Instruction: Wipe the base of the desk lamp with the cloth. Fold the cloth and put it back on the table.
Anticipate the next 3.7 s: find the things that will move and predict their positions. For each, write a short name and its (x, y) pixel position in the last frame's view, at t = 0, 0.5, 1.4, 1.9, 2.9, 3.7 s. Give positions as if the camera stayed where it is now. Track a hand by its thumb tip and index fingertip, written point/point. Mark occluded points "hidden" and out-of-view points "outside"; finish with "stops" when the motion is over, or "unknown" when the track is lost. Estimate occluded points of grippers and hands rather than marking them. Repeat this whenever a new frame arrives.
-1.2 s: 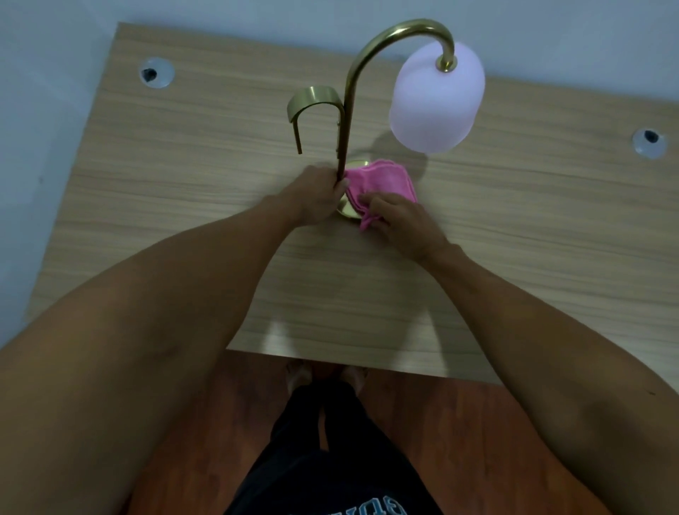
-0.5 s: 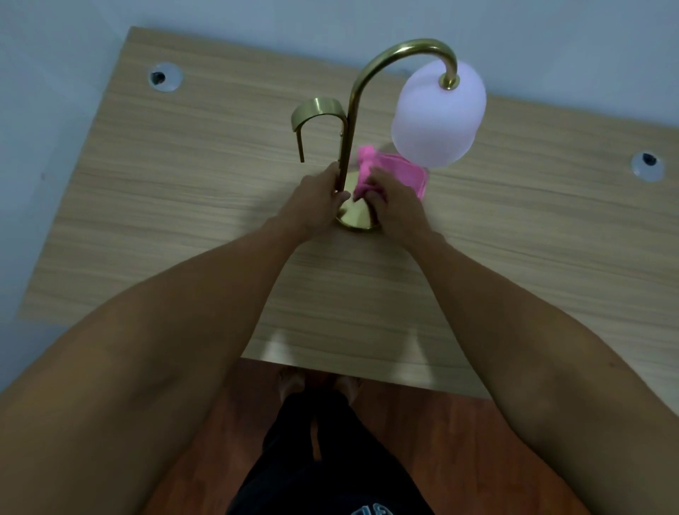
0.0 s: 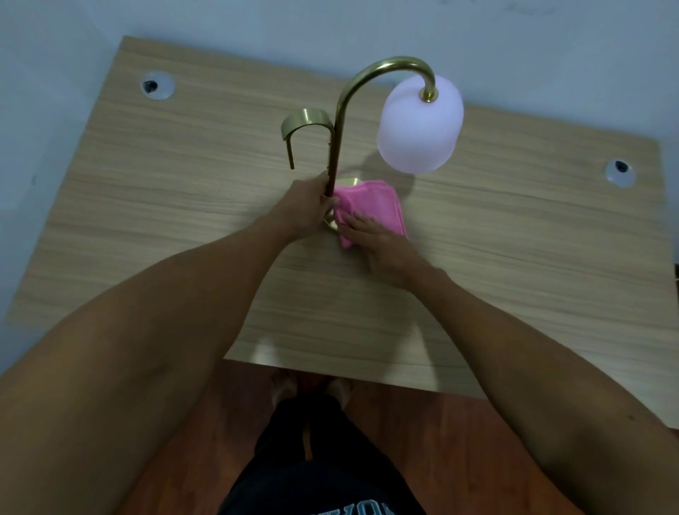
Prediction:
pink cloth: (371, 210) (377, 178) (303, 273) (318, 267) (520, 334) (527, 342)
left hand: (335, 197)/(337, 190) (339, 191)/(334, 184) (293, 190)/(294, 210) (297, 240)/(306, 231) (496, 299)/(487, 312) (480, 305)/(473, 316)
right hand: (354, 246)/(340, 227) (378, 192)/(367, 190) (325, 241)/(313, 237) (341, 254)/(337, 246) (563, 320)/(557, 327) (581, 330)/(579, 313)

